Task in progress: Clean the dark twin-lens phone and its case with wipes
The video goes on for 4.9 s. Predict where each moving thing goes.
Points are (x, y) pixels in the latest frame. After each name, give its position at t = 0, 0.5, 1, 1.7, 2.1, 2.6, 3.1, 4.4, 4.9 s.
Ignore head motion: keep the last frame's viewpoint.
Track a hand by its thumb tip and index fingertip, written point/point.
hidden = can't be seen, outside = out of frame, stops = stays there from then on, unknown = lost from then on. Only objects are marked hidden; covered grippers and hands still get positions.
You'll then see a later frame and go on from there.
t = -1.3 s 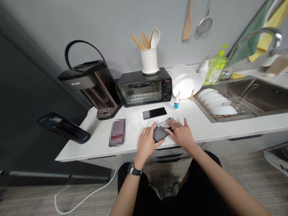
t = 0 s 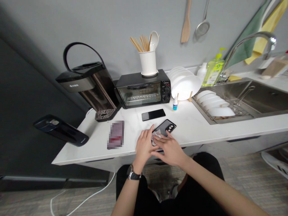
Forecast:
white wipe: (157, 137) (157, 137) (164, 125) (160, 126) (161, 130) (157, 136) (156, 135) (163, 128) (162, 125)
right hand: (154, 148)/(155, 136) (156, 141)/(156, 133) (164, 132)/(163, 127) (156, 137)/(160, 127) (162, 137)/(162, 131) (154, 149)/(154, 142) (148, 153)/(150, 141) (164, 136)/(163, 131) (161, 134)/(161, 128)

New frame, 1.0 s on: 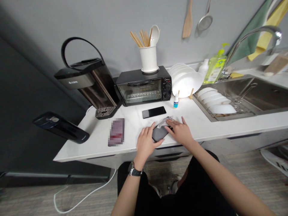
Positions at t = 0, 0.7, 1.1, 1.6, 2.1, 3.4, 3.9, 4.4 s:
white wipe: (165, 123) (161, 124) (161, 128) (158, 134) (156, 133) (163, 126) (162, 124) (157, 133)
left hand: (161, 139)/(155, 123) (159, 138)/(156, 122) (160, 138)/(154, 123) (157, 137)/(153, 124) (155, 137)/(153, 123) (161, 139)/(156, 123) (160, 139)/(156, 123) (158, 138)/(154, 127)
right hand: (164, 130)/(163, 125) (157, 135)/(160, 125) (162, 135)/(162, 129) (155, 147)/(154, 140) (148, 151)/(150, 139) (165, 134)/(163, 129) (161, 132)/(161, 126) (162, 141)/(157, 138)

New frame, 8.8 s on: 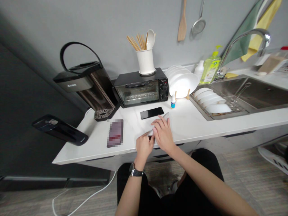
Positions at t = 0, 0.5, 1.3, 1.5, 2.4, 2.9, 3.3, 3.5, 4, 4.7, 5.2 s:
dark twin-lens phone: (155, 132) (158, 129) (157, 130) (158, 129) (156, 130) (158, 129) (159, 125) (161, 123) (162, 122) (158, 127) (161, 124)
white wipe: (154, 128) (163, 118) (157, 126) (162, 118) (159, 124) (163, 119) (153, 130) (149, 135) (148, 134) (153, 131) (146, 141)
right hand: (154, 129)/(150, 126) (164, 116)/(163, 120) (158, 122)/(157, 124) (165, 114)/(163, 118) (158, 123)/(153, 124) (164, 115)/(160, 115) (145, 139)/(140, 136) (152, 130)/(148, 127) (151, 131)/(147, 131) (156, 129)/(150, 124) (140, 133)/(145, 133)

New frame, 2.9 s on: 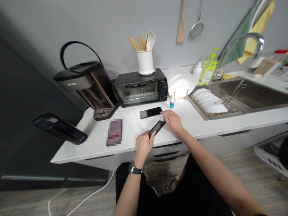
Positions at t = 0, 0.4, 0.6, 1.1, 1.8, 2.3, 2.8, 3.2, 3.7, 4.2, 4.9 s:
dark twin-lens phone: (157, 128) (159, 124) (160, 122) (161, 122) (158, 126) (160, 123) (156, 128) (160, 123) (158, 127) (157, 128) (159, 125)
white wipe: (162, 118) (153, 129) (149, 133) (148, 133) (152, 130) (145, 140) (160, 121) (145, 140) (150, 133) (162, 122) (149, 135)
left hand: (154, 132)/(152, 136) (148, 137)/(149, 136) (151, 135)/(150, 136) (151, 134)/(150, 136) (152, 133)/(151, 135) (148, 138)/(148, 138) (154, 133)/(151, 136) (149, 139)/(150, 139) (151, 135)/(152, 137) (155, 132)/(153, 137) (152, 136)/(152, 137)
right hand: (164, 114)/(159, 114) (145, 137)/(140, 134) (152, 129)/(148, 126) (151, 130)/(146, 130) (155, 127)/(149, 123) (140, 132)/(145, 132) (159, 112)/(160, 118) (143, 132)/(146, 135) (151, 125)/(150, 128) (163, 113)/(163, 118) (150, 124)/(153, 127)

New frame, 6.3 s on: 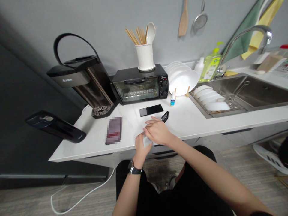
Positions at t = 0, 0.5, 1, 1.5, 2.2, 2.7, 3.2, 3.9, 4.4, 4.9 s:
dark twin-lens phone: (161, 121) (157, 126) (161, 121) (156, 129) (157, 127) (162, 120) (155, 130) (156, 120) (165, 122) (164, 121)
white wipe: (147, 140) (161, 118) (148, 139) (152, 129) (159, 120) (147, 138) (153, 130) (169, 116) (164, 111) (175, 111)
left hand: (150, 138)/(151, 139) (154, 131)/(152, 135) (150, 138)/(151, 139) (153, 132)/(152, 134) (154, 131)/(152, 134) (149, 138)/(149, 136) (153, 133)/(152, 135) (148, 119)/(148, 120) (164, 124)/(164, 127) (159, 128)/(161, 129)
right hand: (145, 130)/(147, 133) (162, 108)/(163, 114) (144, 127)/(149, 131) (152, 119)/(152, 122) (161, 109)/(159, 113) (141, 133)/(145, 132) (151, 121)/(154, 125) (174, 105)/(171, 114) (171, 103)/(161, 111) (154, 120)/(153, 121)

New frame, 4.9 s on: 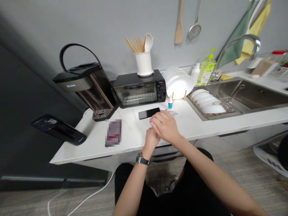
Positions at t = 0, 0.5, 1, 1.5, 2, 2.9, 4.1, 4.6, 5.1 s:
dark twin-lens phone: (162, 123) (162, 122) (160, 126) (158, 129) (161, 124) (158, 130) (159, 125) (161, 124) (157, 131)
white wipe: (171, 113) (162, 115) (158, 119) (156, 118) (160, 115) (161, 108) (159, 116) (161, 114) hidden
right hand: (151, 123)/(150, 124) (156, 117)/(159, 113) (154, 120)/(152, 117) (154, 118)/(151, 119) (154, 118)/(156, 113) (154, 118)/(148, 119) (154, 117)/(154, 116) (154, 116)/(157, 110) (152, 118)/(147, 117)

